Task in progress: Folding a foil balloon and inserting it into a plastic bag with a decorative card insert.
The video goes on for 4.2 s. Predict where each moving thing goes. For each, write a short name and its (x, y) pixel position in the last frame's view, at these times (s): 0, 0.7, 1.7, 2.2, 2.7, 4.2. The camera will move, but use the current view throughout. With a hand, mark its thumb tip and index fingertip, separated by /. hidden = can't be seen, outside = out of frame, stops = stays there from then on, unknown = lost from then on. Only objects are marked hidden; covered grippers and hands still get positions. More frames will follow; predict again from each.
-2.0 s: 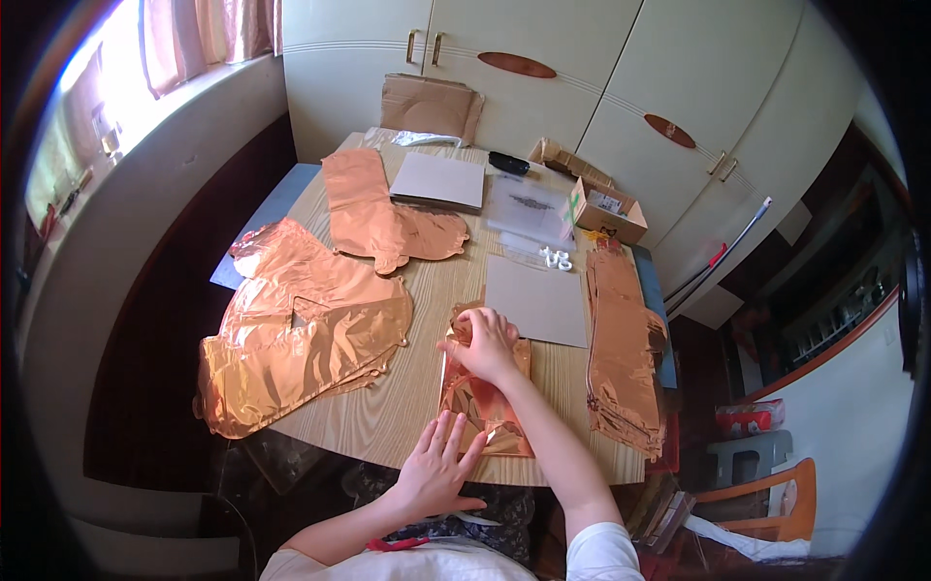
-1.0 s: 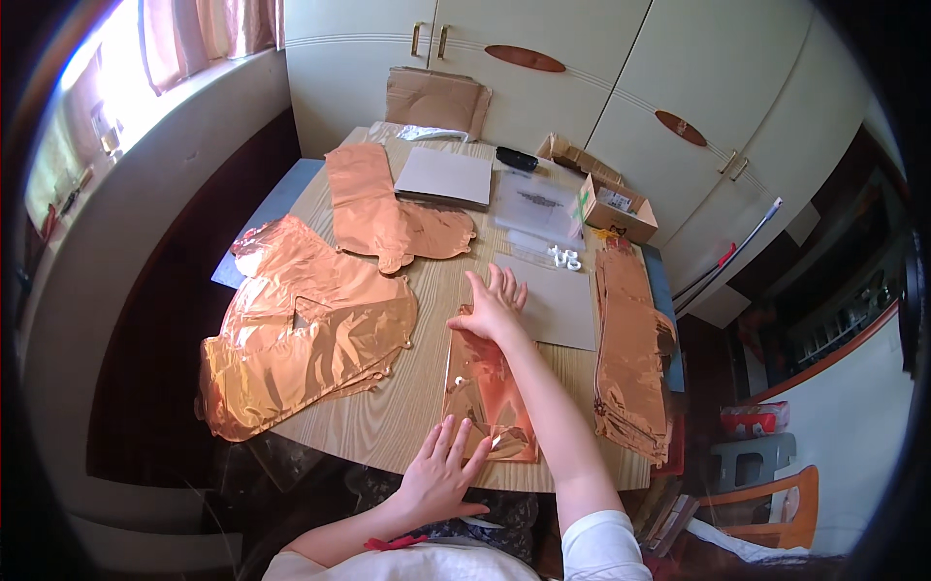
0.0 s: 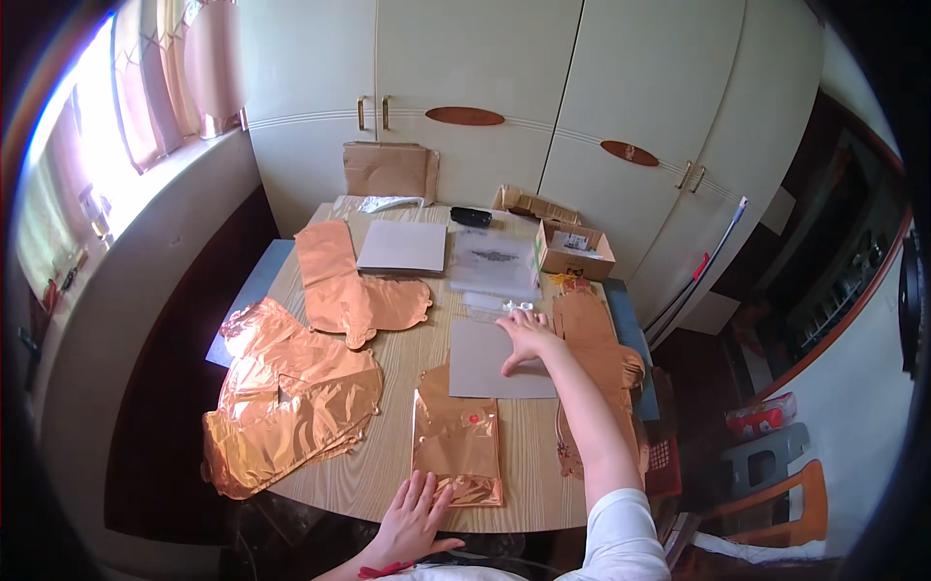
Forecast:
folded copper foil balloon: (457, 440) (446, 417) stops
FALL card insert with gray back: (502, 357) (506, 355) (481, 407) (414, 486) (590, 433) (453, 492)
left hand: (464, 542)/(446, 486) (461, 536)/(445, 486) (428, 407)/(426, 400) (341, 488)/(346, 490) (276, 508)/(260, 501) (480, 530)/(484, 486)
right hand: (506, 375)/(502, 323) (492, 388)/(491, 375) (551, 383)/(544, 391) (479, 456)/(471, 456) (662, 445)/(661, 427) (470, 424)/(467, 399)

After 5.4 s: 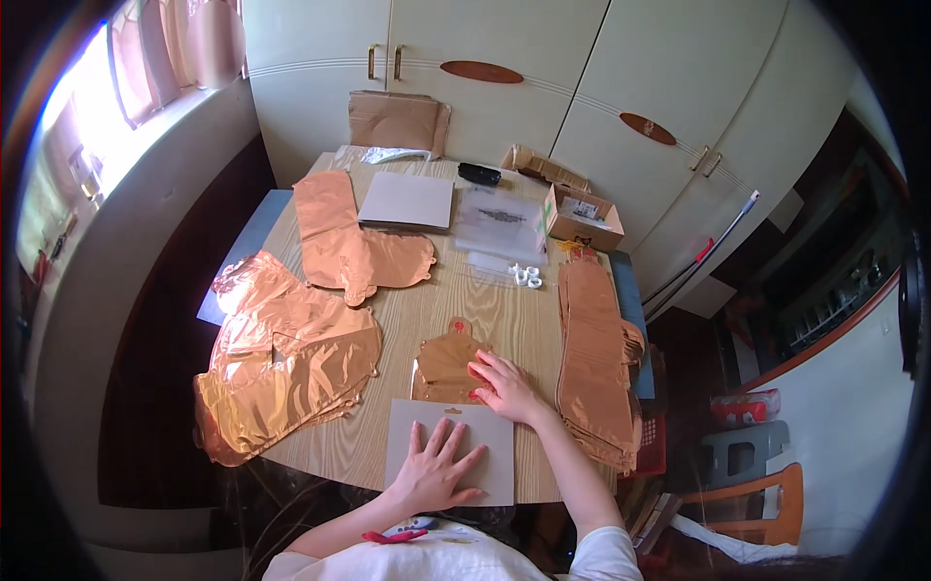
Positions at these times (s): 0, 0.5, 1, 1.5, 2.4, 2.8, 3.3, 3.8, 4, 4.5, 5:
folded copper foil balloon: (451, 378) (451, 377) (455, 375) (454, 375) (454, 375) (454, 375) (453, 372) (456, 381) (449, 404) (453, 427) (450, 436)
right hand: (477, 392)/(473, 364) (474, 385)/(474, 355) (472, 362)/(480, 342) (487, 379)/(485, 347) (483, 380)/(499, 342) (480, 377)/(503, 332) (455, 348)/(474, 319) (474, 371)/(479, 363) (475, 411)/(473, 403) (474, 452)/(467, 443) (471, 458)/(466, 448)

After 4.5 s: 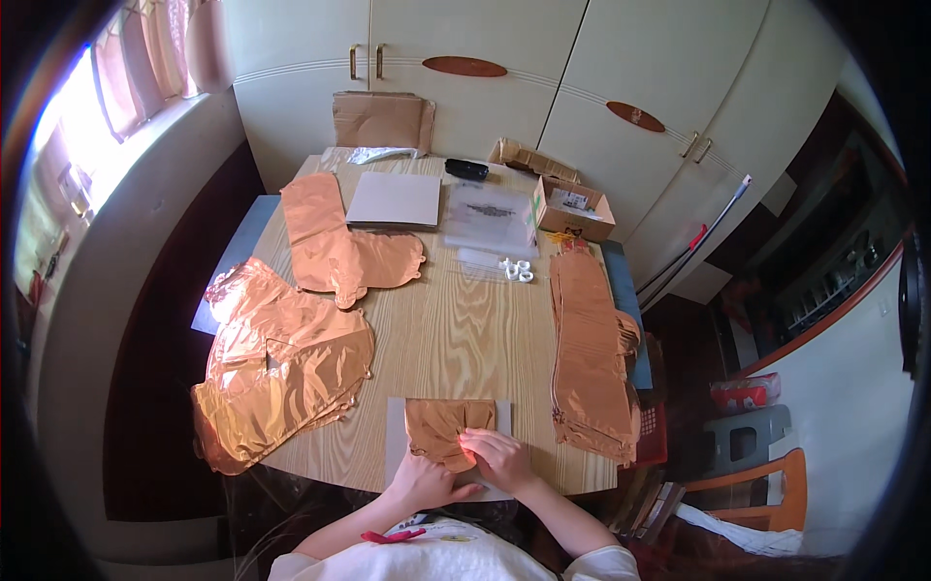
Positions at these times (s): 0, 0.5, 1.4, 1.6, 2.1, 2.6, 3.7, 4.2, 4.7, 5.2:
folded copper foil balloon: (449, 426) (448, 434) (456, 445) (456, 446) (453, 446) (447, 449) (441, 437) (455, 437) stops
left hand: (477, 486)/(464, 453) (440, 486)/(436, 475) (442, 452)/(448, 412) (442, 453)/(448, 413) (440, 450)/(448, 414) (432, 452)/(438, 412) (427, 428)/(411, 378) (459, 437)/(469, 398) (458, 430)/(472, 395) (456, 424)/(470, 394)
right hand: (472, 449)/(465, 441) (469, 455)/(463, 445) (467, 468)/(464, 460) (466, 469)/(463, 462) (464, 434)/(469, 400) (465, 444)/(467, 408) (461, 453)/(476, 406) (465, 452)/(484, 403) (452, 477)/(464, 431) (465, 440)/(467, 436)

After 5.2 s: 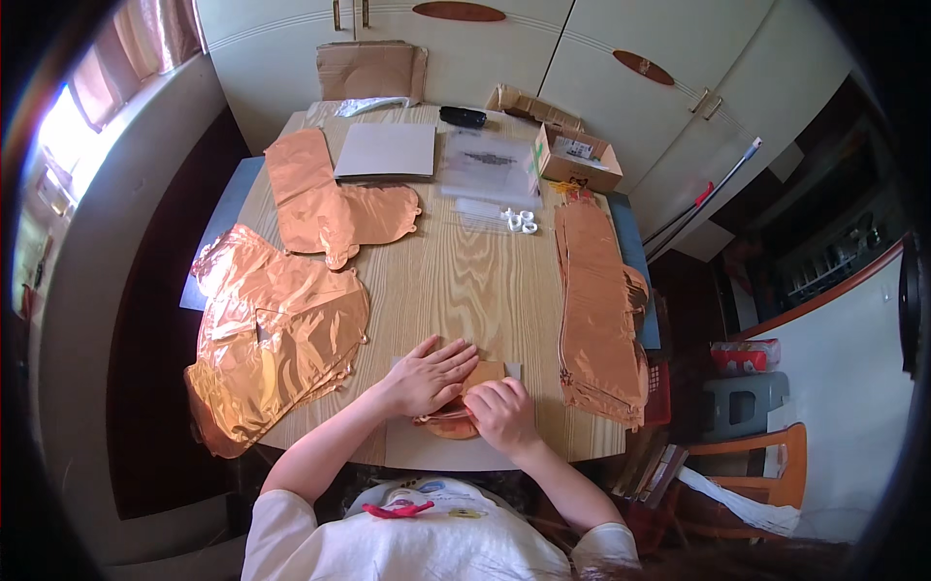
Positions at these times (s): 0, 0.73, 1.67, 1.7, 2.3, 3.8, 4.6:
left hand: (459, 388)/(473, 355) (458, 387)/(475, 354) (463, 400)/(473, 350) (464, 402)/(473, 348) (464, 411)/(468, 343) (464, 390)/(466, 338) (469, 395)/(483, 357)
right hand: (469, 405)/(471, 401) (467, 412)/(470, 410) (460, 465)/(469, 419) (460, 463)/(469, 418) (468, 387)/(472, 350) unknown

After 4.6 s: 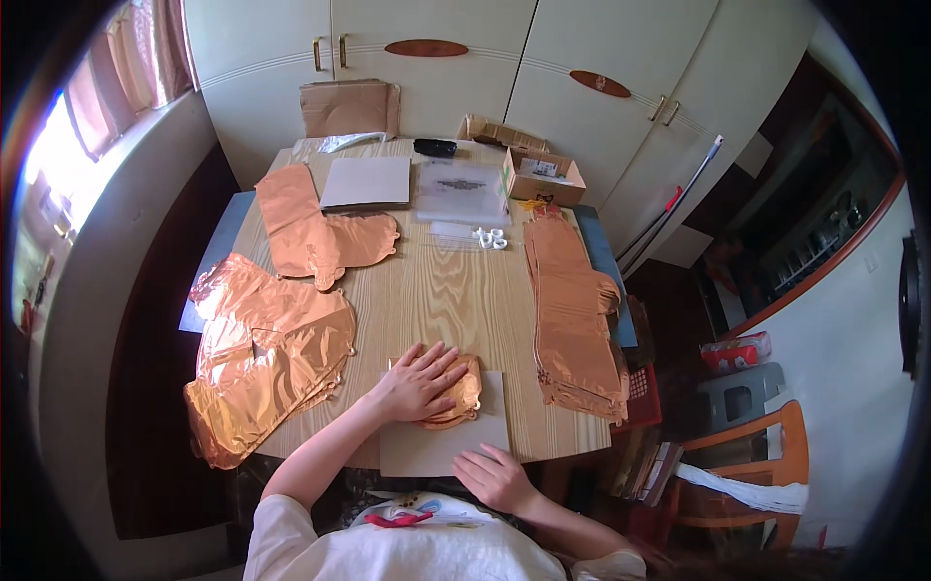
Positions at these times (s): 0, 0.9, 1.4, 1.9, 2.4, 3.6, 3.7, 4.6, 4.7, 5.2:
folded copper foil balloon: (441, 392) (437, 400) (435, 404) (438, 403) (438, 403) (433, 405) (435, 405) (418, 427) (415, 435) (416, 443)
FALL card insert with gray back: (444, 424) (542, 361) stops
right hand: (464, 479)/(458, 464) (559, 401)/(555, 391) (457, 387)/(461, 349) (456, 386)/(460, 352) (454, 388)/(453, 357) (462, 392)/(456, 365) (465, 387)/(459, 366) (453, 435)/(445, 392) (451, 438)/(443, 399) (459, 434)/(455, 419)

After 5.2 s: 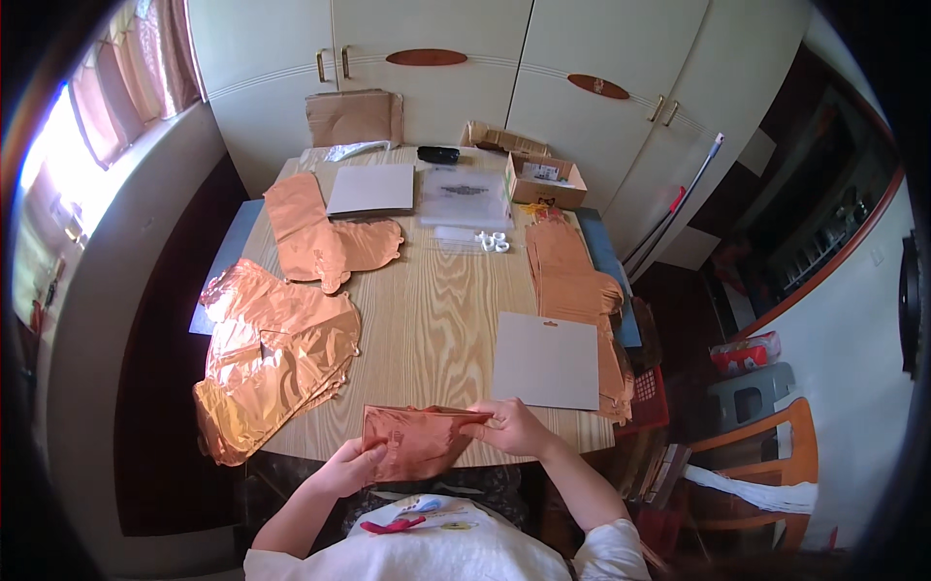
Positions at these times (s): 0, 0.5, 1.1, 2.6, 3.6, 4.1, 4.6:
folded copper foil balloon: (419, 440) (422, 452) (426, 453) (426, 455) (375, 412) (424, 418) (427, 406)
FALL card insert with gray back: (547, 360) (547, 360) (547, 360) (547, 360) (459, 402) (425, 396) (434, 402)
left hand: (383, 449)/(397, 449) (392, 464)/(403, 461) (393, 463)/(396, 466) (395, 457)/(407, 460) (351, 420)/(358, 421) (407, 422)/(415, 415) (407, 412)/(416, 405)
right hand: (461, 431)/(457, 417) (463, 435)/(460, 433) (459, 437)/(459, 438) (444, 427)/(444, 417) (443, 396)/(447, 369) (476, 408)/(465, 390) (445, 395)/(443, 360)

